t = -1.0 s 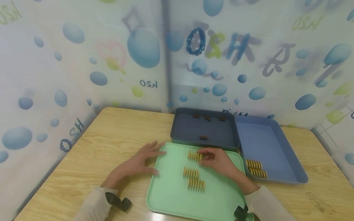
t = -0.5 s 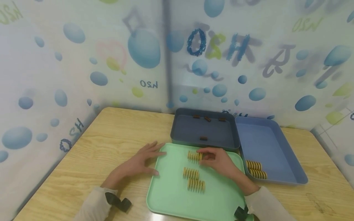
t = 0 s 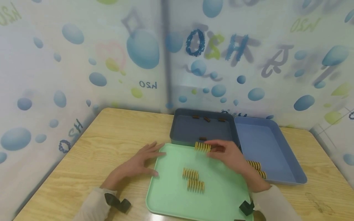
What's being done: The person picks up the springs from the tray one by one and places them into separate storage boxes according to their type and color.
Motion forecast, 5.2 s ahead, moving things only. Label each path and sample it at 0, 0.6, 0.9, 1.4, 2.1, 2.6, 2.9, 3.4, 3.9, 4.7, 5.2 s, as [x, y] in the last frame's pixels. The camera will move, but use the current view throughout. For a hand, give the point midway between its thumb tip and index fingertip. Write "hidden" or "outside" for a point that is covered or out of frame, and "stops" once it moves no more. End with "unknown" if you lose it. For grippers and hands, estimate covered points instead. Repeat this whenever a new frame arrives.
yellow coil spring: [202, 147] [223, 135] [234, 132] [249, 131] [256, 139] [254, 144] [252, 146] [250, 150] [251, 154] stops
right hand: [203, 149] [224, 137] [236, 133] [251, 133] [257, 139] [254, 144] [252, 146] [250, 150] [250, 153] [253, 138] [244, 135]

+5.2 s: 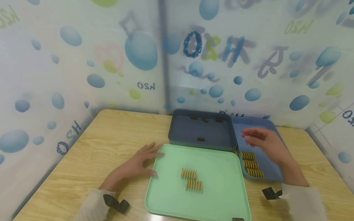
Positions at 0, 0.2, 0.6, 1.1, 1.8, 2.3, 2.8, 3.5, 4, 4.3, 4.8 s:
yellow coil spring: [189, 174] [189, 174] [189, 174] [189, 174] [189, 174] [189, 174] [189, 174] [190, 167] [190, 166] [190, 164] [201, 153]
right hand: [241, 135] [236, 137] [224, 142] [211, 152] [195, 163] [190, 167] [190, 168] [190, 168] [189, 167] [190, 166] [201, 155]

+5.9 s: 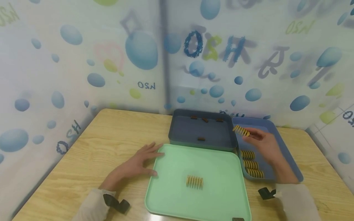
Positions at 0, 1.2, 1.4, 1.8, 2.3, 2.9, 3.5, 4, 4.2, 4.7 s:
yellow coil spring: [242, 131] [259, 133] [257, 134] [255, 139] [254, 140] [253, 140] [254, 139] [265, 128] stops
right hand: [241, 132] [259, 135] [257, 136] [255, 139] [254, 141] [254, 140] [256, 138] [256, 132] [252, 131] [229, 137]

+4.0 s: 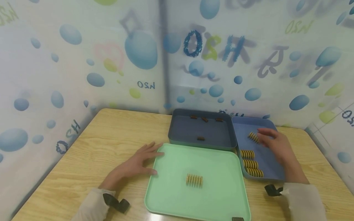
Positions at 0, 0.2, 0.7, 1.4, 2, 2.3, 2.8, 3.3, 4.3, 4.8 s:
yellow coil spring: [194, 180] [194, 180] [194, 180] [194, 180] [194, 180] [194, 180] [194, 179] [194, 180] [197, 174] [207, 161]
right hand: [256, 131] [251, 130] [228, 136] [202, 157] [194, 172] [193, 175] [194, 180] [193, 181] [195, 175] [206, 162]

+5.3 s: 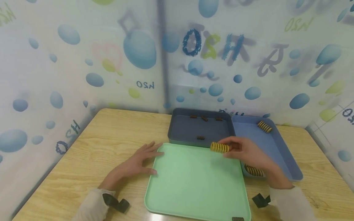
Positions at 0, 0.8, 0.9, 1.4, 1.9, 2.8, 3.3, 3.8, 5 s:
yellow coil spring: [220, 147] [244, 133] [247, 132] [255, 129] [261, 131] [257, 137] [254, 141] stops
right hand: [218, 149] [243, 135] [245, 134] [254, 132] [260, 133] [255, 139] [252, 142] [255, 141] [232, 166]

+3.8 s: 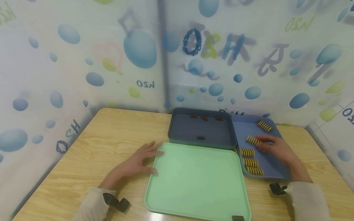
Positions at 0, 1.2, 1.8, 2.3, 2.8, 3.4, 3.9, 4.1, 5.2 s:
small dark brown spring: [238, 218] [238, 218] [238, 218] [238, 218] [238, 218] [238, 218] [237, 215] [235, 209] [234, 196]
right hand: [255, 141] [232, 166] [228, 193] [225, 202] [224, 208] [227, 211] [228, 215] [227, 211] [231, 198]

